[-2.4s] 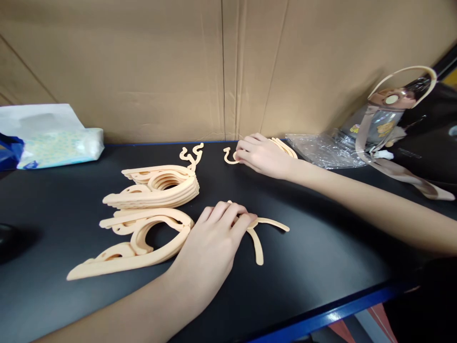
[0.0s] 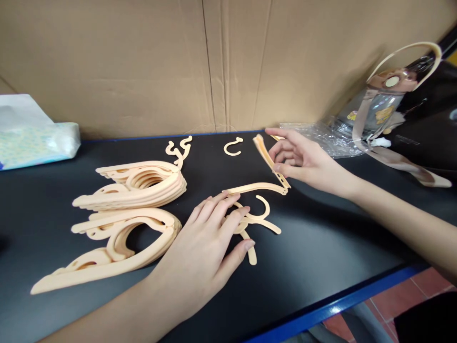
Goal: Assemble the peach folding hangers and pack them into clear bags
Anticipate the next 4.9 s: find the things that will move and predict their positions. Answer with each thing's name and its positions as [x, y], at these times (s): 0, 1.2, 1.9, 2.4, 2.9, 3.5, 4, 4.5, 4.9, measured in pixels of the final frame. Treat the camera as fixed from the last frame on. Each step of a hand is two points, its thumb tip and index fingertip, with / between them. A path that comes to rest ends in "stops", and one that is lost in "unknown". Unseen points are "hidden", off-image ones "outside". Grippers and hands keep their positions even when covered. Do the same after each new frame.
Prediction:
peach hanger hook: [266, 209] [266, 209] [266, 209] [298, 227] [294, 229] [289, 211] [290, 172] [265, 175] [256, 187]
peach curved hanger arm: [257, 187] [257, 187] [252, 177] [243, 193] [255, 191] [246, 200] [248, 216] [249, 226] [253, 228]
peach curved hanger arm: [270, 160] [254, 175] [254, 172] [241, 185] stops
peach notched hanger extension: [245, 236] [245, 239] [245, 237] [271, 267] [281, 258] stops
peach notched hanger extension: [259, 221] [258, 223] [257, 222] [287, 243] [293, 240] stops
left hand: [247, 237]/[251, 214] [252, 241]/[250, 211] [253, 242]/[254, 210] [288, 287]/[280, 230] [252, 209]/[257, 196] [234, 208]/[239, 205] [251, 217]/[239, 232] [257, 225]/[250, 234] [260, 227]/[255, 238]
right hand: [273, 169]/[261, 138] [261, 176]/[262, 176] [256, 179]/[251, 175] [256, 190]/[250, 188] [276, 216]/[281, 214] [273, 219]/[279, 214] [284, 206]/[278, 205] [274, 208]/[261, 202] [272, 211]/[264, 208]

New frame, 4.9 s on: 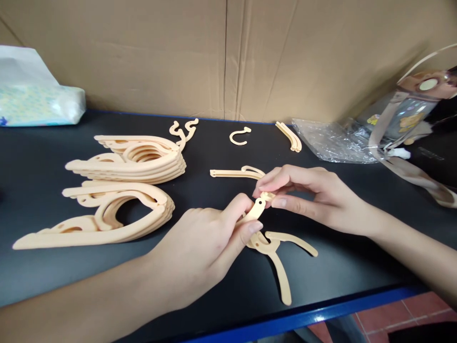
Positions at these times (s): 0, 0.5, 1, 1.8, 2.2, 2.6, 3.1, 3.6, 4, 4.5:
peach hanger hook: [257, 174] [257, 183] [266, 172] [248, 160] [240, 157] [240, 160] [243, 166] [256, 175] [253, 173] [250, 166]
peach curved hanger arm: [246, 218] [250, 218] [248, 221] [230, 216] [218, 227] [212, 236] [209, 244] [212, 252] [212, 256] [221, 246]
peach curved hanger arm: [239, 173] [239, 173] [239, 173] [243, 174] [268, 161] [312, 171] [276, 200] [284, 208] [283, 209] [281, 211]
left hand: [254, 219]/[247, 230] [254, 220]/[240, 237] [255, 221]/[241, 235] [248, 207]/[252, 188] [249, 205]/[248, 196] [248, 194]/[251, 196] [251, 190]/[256, 206] [258, 198]/[272, 206] [257, 204]/[271, 197] [261, 210]/[269, 203]
right hand: [270, 204]/[262, 199] [272, 209]/[263, 202] [273, 213]/[268, 216] [271, 189]/[265, 179] [282, 157]/[283, 160] [295, 138]/[286, 137] [263, 203]/[280, 216] [264, 220]/[278, 227] [265, 221]/[267, 225] [260, 220]/[274, 231]

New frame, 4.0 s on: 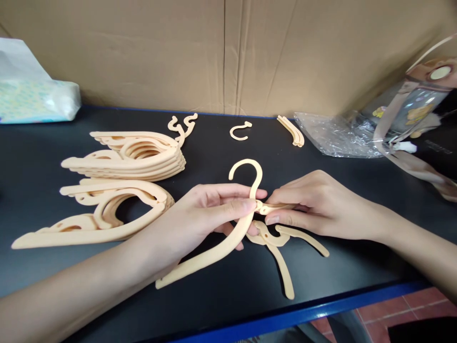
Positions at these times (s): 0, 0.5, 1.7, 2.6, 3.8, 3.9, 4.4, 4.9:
peach hanger hook: [255, 169] [252, 162] [288, 142] [288, 142] [283, 151] [282, 151] [295, 142] [291, 147]
peach curved hanger arm: [214, 253] [223, 243] [266, 182] [273, 178] [280, 191] [279, 191] [278, 198] [276, 205]
peach curved hanger arm: [287, 206] [285, 208] hidden [324, 163] [331, 170] [330, 171] [337, 177] [342, 182]
peach notched hanger extension: [274, 250] [274, 250] [274, 250] [273, 253] [233, 216] [233, 216] [239, 220] [241, 221]
left hand: [260, 201]/[273, 194] [263, 207]/[271, 200] [231, 213]/[256, 191] [253, 206]/[263, 206] [250, 208]/[227, 229] [254, 210]/[226, 232] [258, 226]/[232, 233] [251, 222]/[231, 234]
right hand: [267, 218]/[270, 222] [262, 217]/[276, 227] [280, 202]/[285, 197] [263, 244]/[288, 247] [269, 204]/[266, 201] [270, 207]/[266, 204] [274, 215]/[266, 208] [270, 223]/[265, 218]

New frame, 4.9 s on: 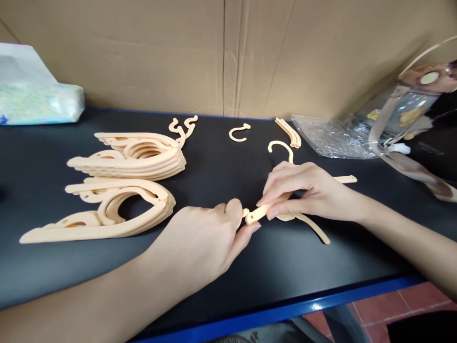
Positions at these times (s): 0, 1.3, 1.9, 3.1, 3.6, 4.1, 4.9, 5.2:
peach hanger hook: [286, 147] [284, 154] hidden [274, 184] [260, 199] [245, 185] [242, 182] [241, 182]
peach curved hanger arm: [271, 202] [274, 196] [281, 217] [252, 199] [232, 185] [224, 174] [224, 167] [220, 167]
peach curved hanger arm: [332, 179] [315, 173] [285, 153] [294, 195] [272, 213] [257, 215] [257, 237] [264, 238]
peach notched hanger extension: [239, 218] [258, 189] [267, 210] [246, 176] [254, 173] [241, 165] [236, 163] [231, 165]
peach notched hanger extension: [299, 216] [299, 216] [299, 216] [299, 216] [299, 216] [297, 215] [293, 212] [295, 201]
left hand: [249, 220]/[230, 231] [237, 201]/[260, 204] [265, 232]/[266, 207] [241, 193]/[254, 193] [246, 202]/[249, 178] [235, 192]/[240, 171] [236, 190]/[237, 165] [275, 247]/[277, 218]
right hand: [267, 220]/[262, 215] [286, 206]/[292, 193] [271, 188]/[263, 176] [272, 182]/[268, 181] [272, 197]/[253, 191] [268, 211]/[258, 215] [276, 214]/[289, 209] [285, 205]/[293, 208]

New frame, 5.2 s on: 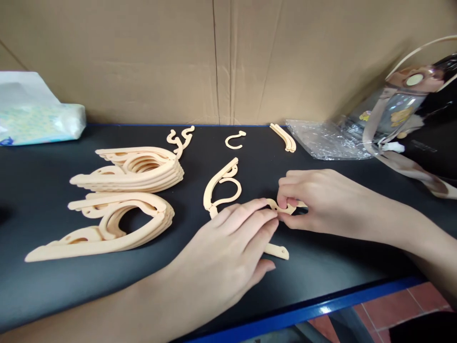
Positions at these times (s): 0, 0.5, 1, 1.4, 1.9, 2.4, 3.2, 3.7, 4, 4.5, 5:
peach hanger hook: [236, 191] [225, 188] [225, 187] [226, 184] [226, 183] [224, 183] [234, 185] [236, 186] [235, 187] [261, 200] [248, 212]
peach curved hanger arm: [216, 178] [207, 177] [207, 176] [208, 173] [206, 170] [203, 170] [207, 168] [217, 169] [218, 169] [240, 204] [248, 235]
peach curved hanger arm: [261, 246] [240, 222] [238, 219] [238, 217] [237, 219] [234, 217] [253, 214] [259, 219] [259, 221] [272, 198] [260, 197]
peach notched hanger extension: [228, 174] [226, 173] [226, 172] [227, 169] [223, 166] [219, 164] [215, 165] [225, 168] [226, 167] [238, 178] [236, 218]
peach notched hanger extension: [291, 207] [287, 211] [285, 220] [285, 224] [286, 232] [281, 224] [294, 203] [265, 196] [256, 201] [264, 178] [241, 201]
left hand: [273, 254]/[274, 224] [254, 228]/[252, 227] [258, 223]/[259, 215] [252, 220]/[258, 216] [251, 219]/[248, 227] [250, 216]/[248, 225] [245, 208]/[247, 201] [244, 207]/[239, 186] [243, 209]/[238, 188] [225, 207]/[255, 187] [257, 244]/[252, 183]
right hand: [282, 211]/[290, 214] [282, 221]/[288, 225] [283, 228]/[255, 219] [278, 232]/[255, 229] [275, 235]/[257, 235] [277, 230]/[244, 206] [284, 216]/[284, 219] [283, 200]/[272, 201] [276, 223]/[257, 204] [280, 184]/[261, 185] [262, 210]/[250, 192]

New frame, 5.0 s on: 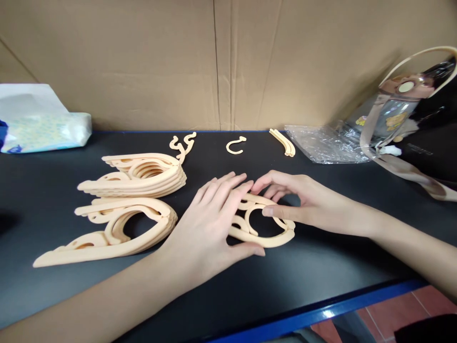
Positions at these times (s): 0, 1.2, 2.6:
peach hanger hook: [249, 215] [252, 230] [252, 214]
peach curved hanger arm: [250, 238] [258, 246] [258, 245]
peach notched hanger extension: [238, 222] [247, 236] [240, 231]
left hand: [259, 248]/[253, 187] [255, 243]/[261, 197] [266, 254]/[258, 190]
right hand: [263, 213]/[251, 196] [256, 232]/[255, 230] [258, 226]/[240, 191]

